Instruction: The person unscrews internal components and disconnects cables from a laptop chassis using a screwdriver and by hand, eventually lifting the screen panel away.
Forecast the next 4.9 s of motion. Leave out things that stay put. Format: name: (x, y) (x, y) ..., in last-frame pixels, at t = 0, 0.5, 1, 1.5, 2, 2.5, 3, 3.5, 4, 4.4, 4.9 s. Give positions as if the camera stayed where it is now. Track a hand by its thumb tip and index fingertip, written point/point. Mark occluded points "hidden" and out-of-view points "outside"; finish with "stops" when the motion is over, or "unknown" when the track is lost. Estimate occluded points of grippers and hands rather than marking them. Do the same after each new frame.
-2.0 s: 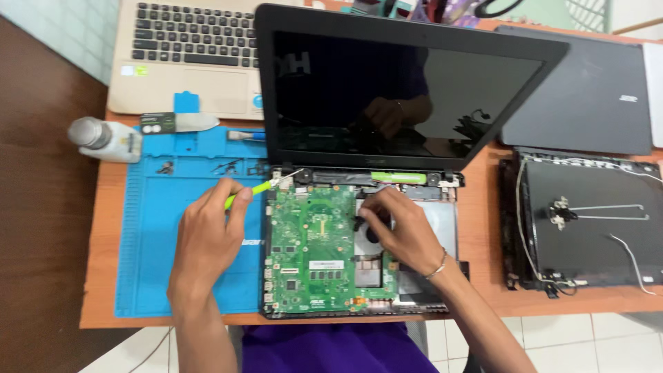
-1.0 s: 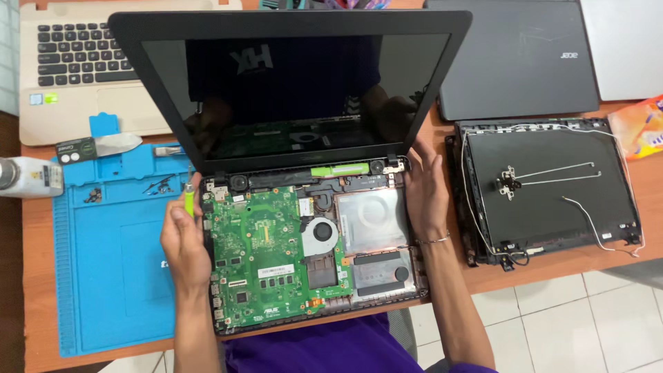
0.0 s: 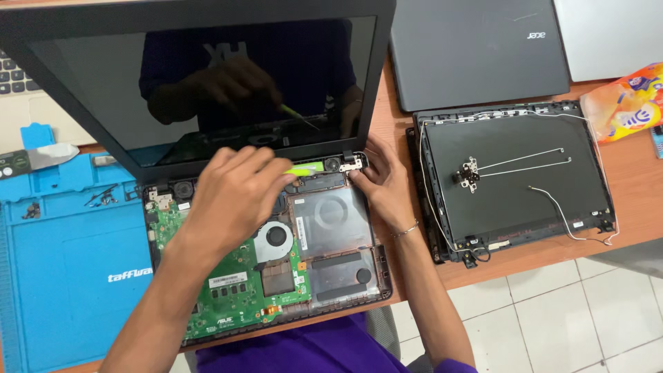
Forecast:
green-handled screwdriver: (298, 172) (340, 151) (342, 148) (339, 141) hidden hidden hidden hidden hidden hidden hidden
left hand: (291, 178)/(285, 167) (335, 156)/(325, 151) (322, 153)/(335, 146) (327, 153)/(339, 144) (365, 158)/(366, 152) (367, 155)/(363, 154) (371, 157)/(369, 156) (371, 154)/(382, 133) (374, 160)/(376, 155) stops
right hand: (351, 175)/(362, 135) (352, 175)/(362, 135) (351, 174)/(360, 135) (351, 173)/(361, 134) (354, 171)/(360, 148) (357, 172)/(364, 143) (359, 176)/(364, 157) stops

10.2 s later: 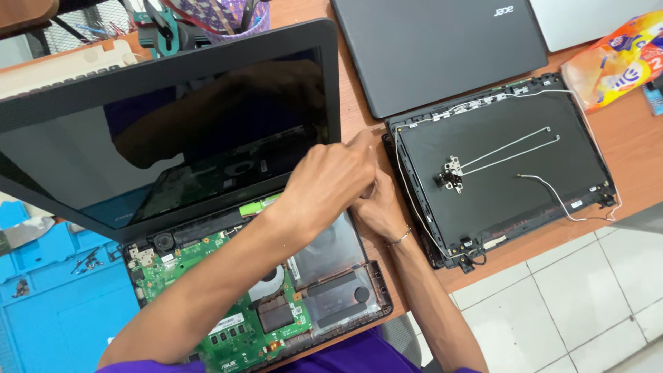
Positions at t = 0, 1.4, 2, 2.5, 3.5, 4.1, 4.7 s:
green-handled screwdriver: hidden hidden hidden hidden (208, 241) (114, 300) outside
left hand: (348, 173)/(352, 156) (335, 172)/(333, 166) (316, 175)/(319, 161) (330, 178)/(315, 167) (213, 245)/(199, 241) (113, 305)/(107, 304) outside
right hand: (344, 194)/(346, 169) (339, 192)/(345, 154) (338, 194)/(339, 152) (336, 193)/(342, 150) (276, 232)/(271, 215) (191, 272)/(192, 261) (86, 306)/(83, 299)

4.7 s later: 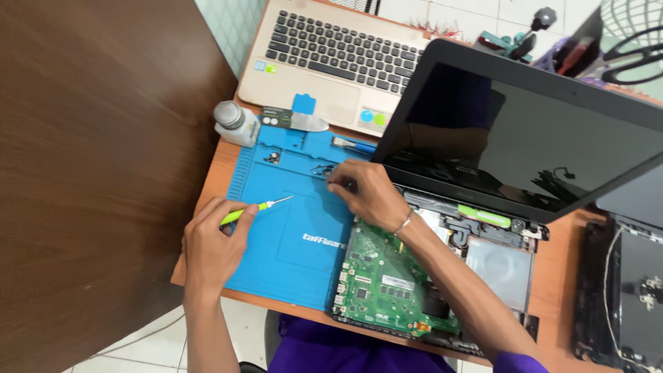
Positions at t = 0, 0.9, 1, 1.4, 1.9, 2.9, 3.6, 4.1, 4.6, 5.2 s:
green-handled screwdriver: (256, 208) (251, 202) (258, 199) (347, 201) (473, 228) hidden hidden hidden hidden hidden
left hand: (255, 207)/(249, 209) (251, 202)/(246, 203) (258, 200)/(252, 201) (346, 204)/(337, 197) (469, 227)/(460, 221) (550, 243)/(544, 236) (557, 244)/(564, 239) (563, 246)/(564, 242) (553, 245)/(574, 234) (556, 242)/(573, 237)
right hand: (329, 188)/(329, 181) (320, 163)/(312, 152) (327, 172)/(326, 162) (410, 208)/(416, 208) (532, 250)/(538, 242) (535, 247)/(556, 224) (531, 248)/(554, 223) stops

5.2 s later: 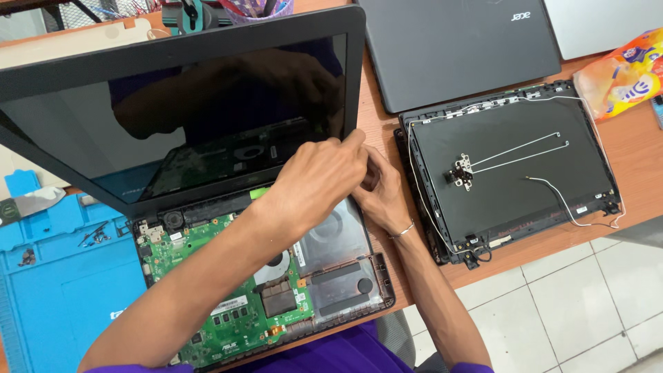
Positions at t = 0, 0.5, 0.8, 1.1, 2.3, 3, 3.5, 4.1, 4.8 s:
left hand: (329, 175)/(340, 162) (328, 177)/(339, 161) (330, 174)/(334, 162) (331, 177)/(341, 160) (330, 173)/(332, 164) (323, 177)/(329, 162) (318, 170)/(319, 162) (320, 179)/(313, 166) (321, 180)/(311, 168)

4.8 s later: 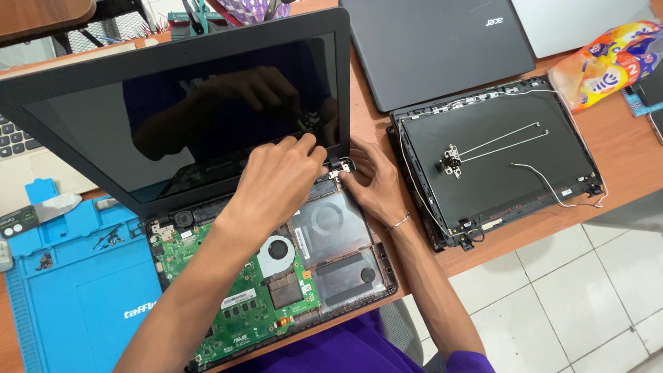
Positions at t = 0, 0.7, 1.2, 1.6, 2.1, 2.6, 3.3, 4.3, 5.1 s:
left hand: (320, 172)/(310, 161) (305, 168)/(312, 158) (311, 169)/(309, 163) (305, 171)/(297, 166) (307, 173)/(295, 167) (313, 174)/(302, 167) (307, 176)/(295, 169) (309, 182)/(299, 177) (303, 187)/(291, 180)
right hand: (341, 175)/(349, 136) (344, 173)/(348, 153) (336, 179)/(335, 170) (333, 180)/(330, 171) (337, 181)/(334, 174) (331, 181)/(328, 172) (336, 182)/(334, 177) (338, 183)/(328, 176) (335, 189)/(329, 183)

